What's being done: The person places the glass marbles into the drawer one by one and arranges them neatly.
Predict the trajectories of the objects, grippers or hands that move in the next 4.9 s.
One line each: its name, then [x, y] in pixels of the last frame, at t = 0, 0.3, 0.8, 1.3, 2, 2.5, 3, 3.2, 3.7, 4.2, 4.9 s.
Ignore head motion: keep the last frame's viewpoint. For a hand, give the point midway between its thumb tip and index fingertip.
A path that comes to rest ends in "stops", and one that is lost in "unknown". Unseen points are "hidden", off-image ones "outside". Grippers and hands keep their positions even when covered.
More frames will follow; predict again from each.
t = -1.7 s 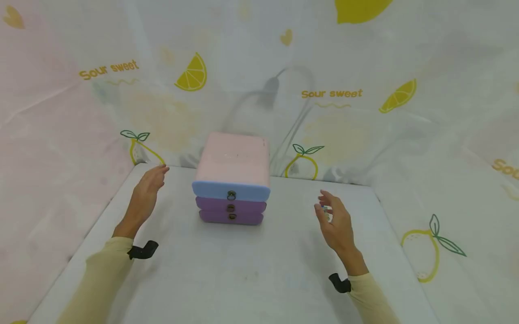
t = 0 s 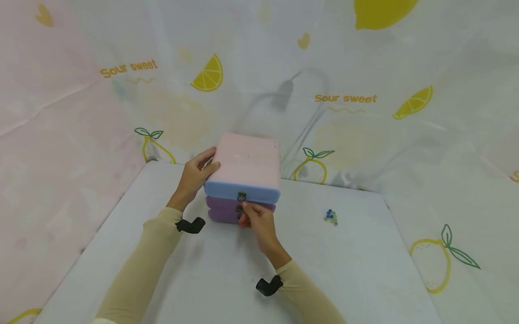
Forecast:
blue plastic drawer with ring pull: [242, 193] [241, 192] [242, 192] [241, 195] [239, 200] [238, 204] [237, 209] [235, 211] [235, 214] stops
right hand: [237, 205] [234, 201] [233, 201] [232, 211] [233, 220] [233, 227] [230, 243] [229, 250] [227, 256] [225, 258] [225, 265]

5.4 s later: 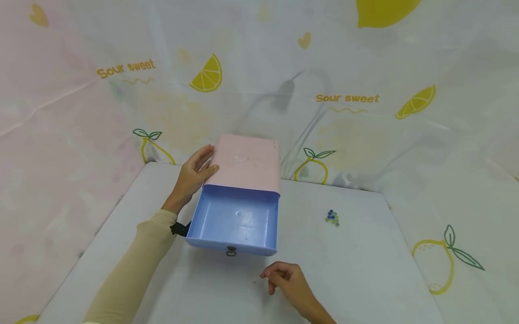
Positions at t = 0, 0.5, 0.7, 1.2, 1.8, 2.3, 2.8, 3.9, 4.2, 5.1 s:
pale clear glass marble: hidden hidden hidden hidden hidden hidden hidden [328, 200] [314, 193] [278, 196]
right hand: [260, 275] [321, 223] [328, 212] [332, 209] [333, 214] [331, 215] [331, 215] [324, 199] [311, 193] [276, 199]

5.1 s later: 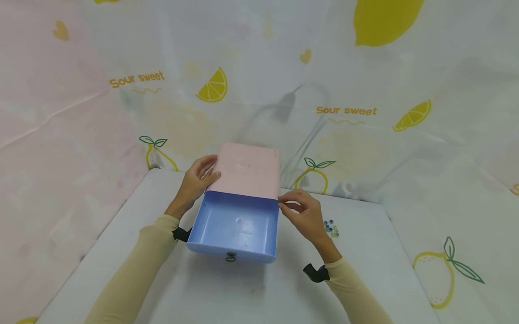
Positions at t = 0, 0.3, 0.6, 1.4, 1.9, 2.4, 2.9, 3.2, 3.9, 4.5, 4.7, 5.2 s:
pale clear glass marble: [279, 202] [266, 208] [256, 215] [237, 241] hidden hidden hidden hidden hidden hidden hidden hidden
right hand: [276, 204] [263, 211] [252, 217] [231, 244] [227, 252] [228, 252] [227, 244] [235, 229] [281, 214] [319, 202] [324, 207] [333, 218]

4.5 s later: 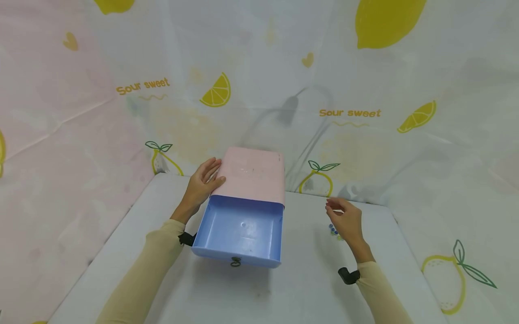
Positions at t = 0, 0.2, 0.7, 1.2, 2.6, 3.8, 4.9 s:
dark blue glass marble: [336, 224] [336, 224] [336, 224] [336, 224] [337, 223] [320, 202] [295, 197]
right hand: [323, 205] [328, 209] [338, 221] [337, 225] [333, 225] [314, 204] [289, 199]

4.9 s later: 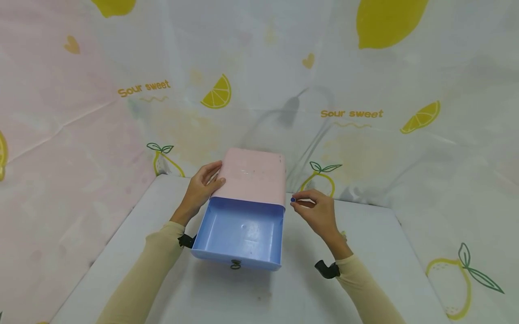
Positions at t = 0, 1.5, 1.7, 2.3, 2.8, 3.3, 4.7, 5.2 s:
dark blue glass marble: [293, 200] [250, 229] [249, 236] [246, 247] [243, 254] [242, 254] hidden hidden
right hand: [290, 201] [245, 233] [244, 237] [241, 251] [237, 258] [237, 258] [299, 226] [322, 215]

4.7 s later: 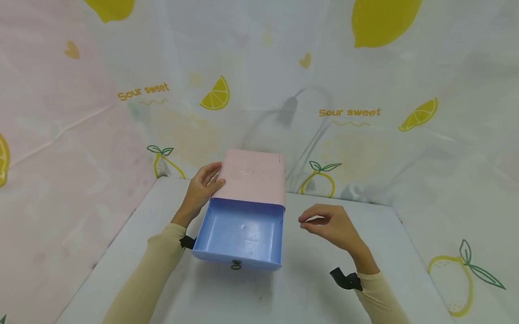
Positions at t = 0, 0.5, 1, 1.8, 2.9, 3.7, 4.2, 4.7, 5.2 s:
pale green glass marble: [345, 238] [345, 238] [345, 238] hidden hidden hidden [340, 236] [335, 225] [319, 216]
right hand: [298, 225] [322, 214] [331, 218] [338, 233] [339, 237] [339, 243] [340, 240] [333, 226] [318, 217]

